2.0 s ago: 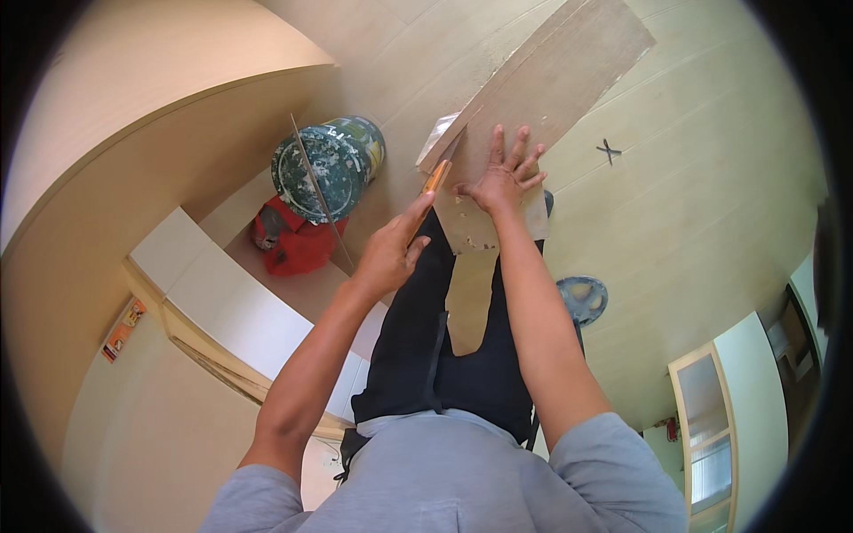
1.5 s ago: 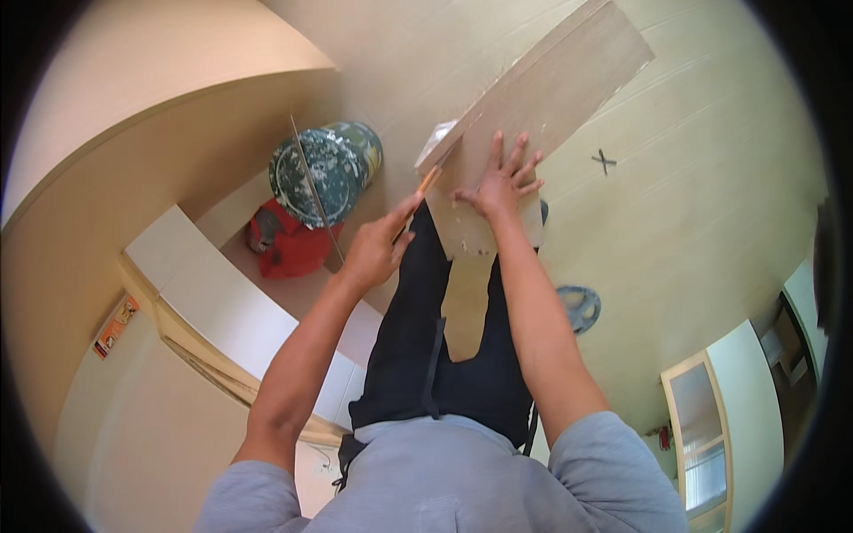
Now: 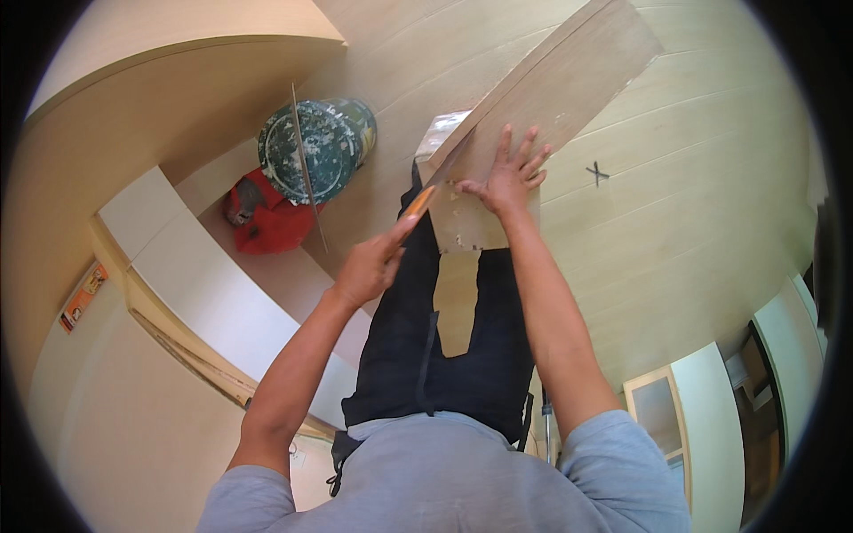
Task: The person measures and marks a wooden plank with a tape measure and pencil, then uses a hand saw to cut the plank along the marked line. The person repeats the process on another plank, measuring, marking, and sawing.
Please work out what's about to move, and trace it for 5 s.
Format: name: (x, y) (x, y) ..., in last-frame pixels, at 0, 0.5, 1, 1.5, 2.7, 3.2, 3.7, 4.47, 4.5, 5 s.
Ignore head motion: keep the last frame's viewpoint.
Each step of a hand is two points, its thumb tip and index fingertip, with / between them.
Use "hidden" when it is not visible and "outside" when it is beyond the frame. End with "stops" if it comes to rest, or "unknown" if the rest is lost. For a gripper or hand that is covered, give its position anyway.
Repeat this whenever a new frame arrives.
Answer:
hand saw with orange handle: (426, 195) (428, 183) (429, 203) (440, 182) (412, 225) (427, 207) (420, 191) (397, 240) (393, 248) (386, 229)
wide plywood plank: (553, 91) (551, 88) (558, 92) (565, 95) (553, 91) (567, 103) hidden hidden hidden (562, 106)
left hand: (402, 256)/(414, 215) (409, 247)/(415, 208) (399, 294)/(414, 234) (415, 256)/(432, 202) (389, 305)/(393, 259) (404, 249)/(415, 219) (392, 249)/(398, 215) (368, 299)/(373, 261) (364, 309)/(371, 272) (357, 288)/(354, 254)
right hand: (459, 193)/(509, 127) (459, 173)/(514, 113) unknown

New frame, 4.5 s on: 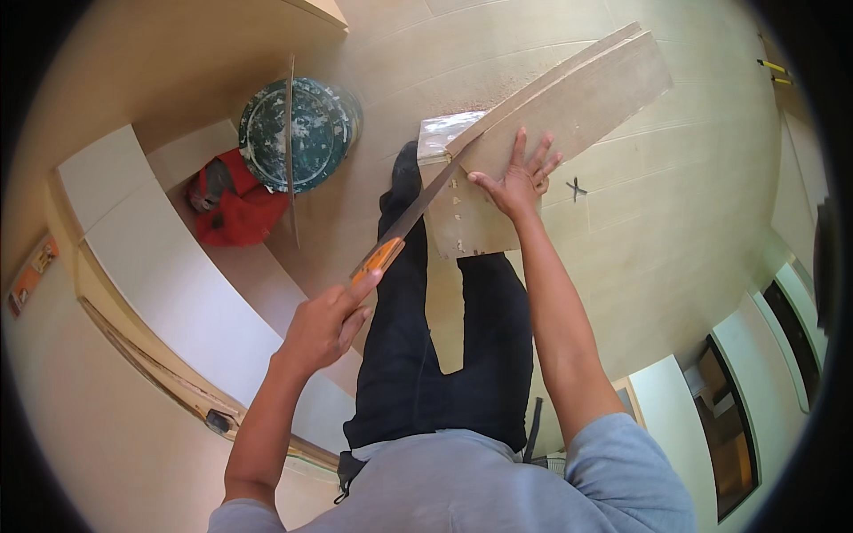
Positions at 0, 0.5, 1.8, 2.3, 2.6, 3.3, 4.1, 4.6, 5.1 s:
hand saw with orange handle: (395, 240) (388, 219) (339, 321) (256, 451) (188, 408) (179, 376) (188, 390) stops
wide plywood plank: hidden (572, 116) (599, 190) (591, 212) (562, 219) (245, 283) (175, 345) (149, 358) (156, 355)
left hand: (360, 306)/(376, 263) (350, 282)/(355, 242) (358, 389)/(341, 363) (333, 457)/(303, 462) (250, 410)/(220, 410) (229, 375)/(203, 382) (194, 360)/(180, 359) (186, 370)/(166, 366) (465, 247)/(464, 227)

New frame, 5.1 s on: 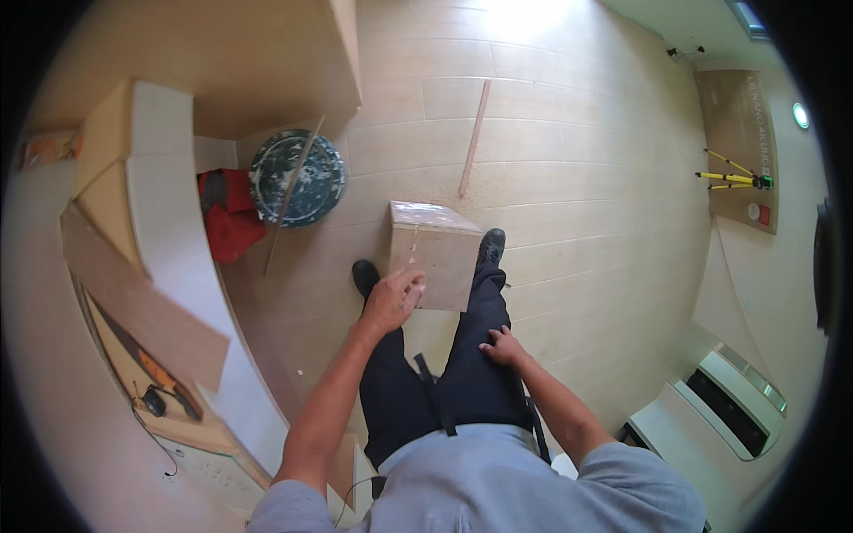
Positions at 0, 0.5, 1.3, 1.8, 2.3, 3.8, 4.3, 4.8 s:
thin wood strip with white paint marks: (475, 139) (485, 131) (519, 143) (660, 183) (619, 232) (501, 164) (494, 171) (471, 254)
left hand: (420, 290)/(421, 276) (475, 187)/(469, 178) (516, 186)/(507, 173) (642, 280)/(626, 241) (598, 407)/(594, 350) (543, 318)/(518, 288) (505, 325)/(477, 304) (415, 399)/(398, 378)
right hand: (481, 347)/(489, 330) (528, 316)/(534, 301) (526, 309)/(530, 297) (635, 171)/(604, 159) (613, 252)/(598, 195) (522, 263)/(513, 248) (489, 291)/(469, 275) (470, 253)/(461, 236)

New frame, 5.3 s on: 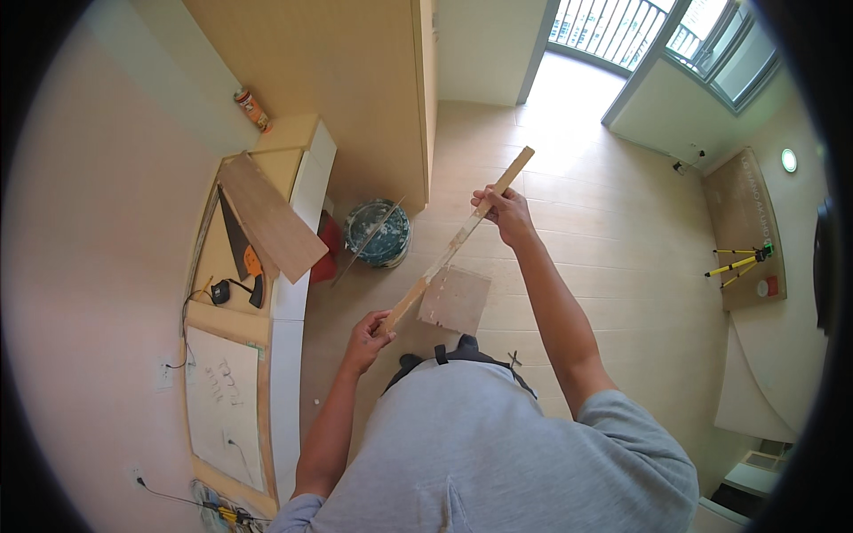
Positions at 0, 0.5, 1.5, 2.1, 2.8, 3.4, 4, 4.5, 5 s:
thin wood strip with white paint marks: (457, 241) (481, 226) (541, 211) (543, 204) (533, 212) (528, 207) (508, 220) (511, 210) (389, 216)
left hand: (395, 337)/(392, 314) (410, 330)/(409, 310) (490, 311)/(485, 285) (497, 302)/(501, 288) (491, 289)/(490, 276) (496, 285)/(494, 291) (471, 289)/(478, 306) (473, 302)/(466, 306) (395, 320)/(389, 325)
right hand: (485, 191)/(484, 188) (517, 187)/(510, 177) (567, 206)/(541, 205) (557, 206)/(538, 202) (515, 247)/(505, 249) (502, 254)/(496, 248) (497, 246)/(489, 240) (492, 249)/(481, 241) (430, 265)/(423, 259)

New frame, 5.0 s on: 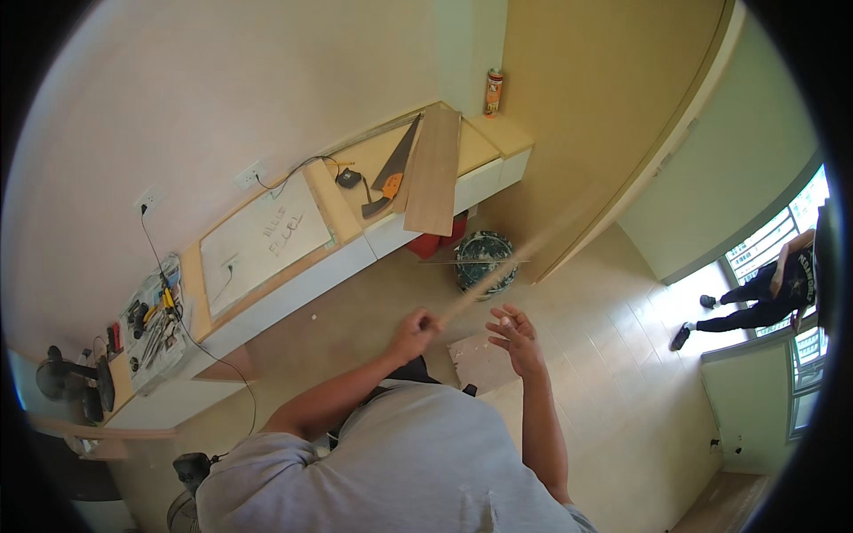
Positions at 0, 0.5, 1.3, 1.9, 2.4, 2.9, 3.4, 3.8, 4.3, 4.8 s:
wide plywood plank: (435, 171) (435, 171) (443, 169) (470, 202) (465, 208) (479, 214) (510, 231) (528, 251) (546, 293) (554, 316)
thin wood strip with white paint marks: (513, 260) (397, 169) (406, 164) (418, 156) stops
left hand: (441, 326)/(434, 325) (384, 241)/(377, 235) (390, 224)/(387, 210) (405, 213)/(402, 193) (440, 210)/(440, 210) (460, 194)/(459, 192) (495, 209)/(495, 221) (514, 222)/(508, 225) (540, 285)/(539, 278) (556, 300)/(555, 279)
right hand: (505, 318)/(503, 310) (465, 257)/(471, 257) (464, 213)/(460, 221) (483, 275)/(477, 282) (475, 271)/(467, 276) (486, 283)/(480, 289) (508, 308)/(500, 309) (519, 331)/(511, 338) (524, 363)/(514, 366) (527, 382)/(517, 379)

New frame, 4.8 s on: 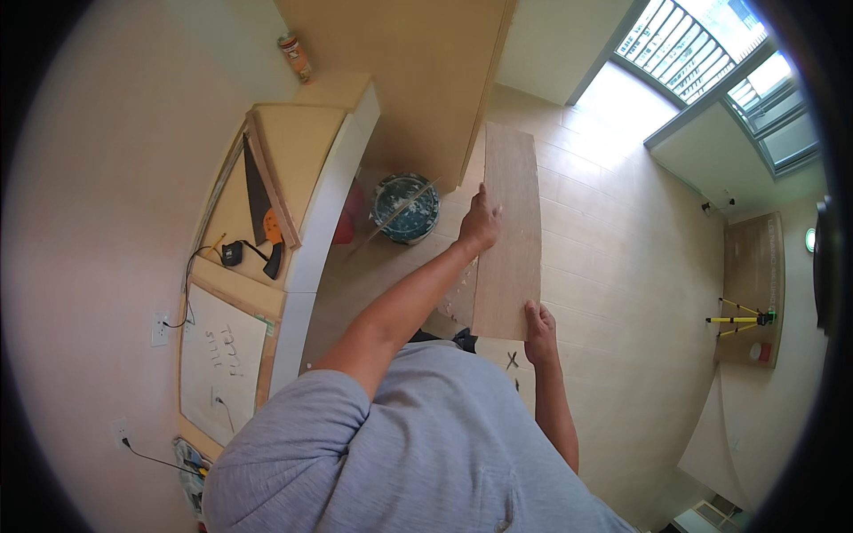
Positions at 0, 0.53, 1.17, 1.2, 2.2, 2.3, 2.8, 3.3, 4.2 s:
wide plywood plank: (512, 231) (504, 256) (499, 267) (500, 267) (429, 211) (414, 206) (357, 182) (335, 184) (319, 188)
left hand: (499, 209)/(483, 188) (428, 291)/(426, 281) (280, 259)/(280, 258) (278, 256)/(278, 256) (286, 234)/(283, 234) (293, 237)/(284, 233) (296, 226)/(277, 216) (299, 281)/(286, 270) (317, 334)/(305, 326)
right hand: (530, 303)/(519, 303) (525, 301)/(517, 303) (511, 302)/(510, 305) (510, 304)/(510, 307) (477, 284)/(478, 287) (465, 275)/(466, 277) (406, 234)/(408, 236) (384, 225)/(384, 226) (369, 230)/(372, 218)

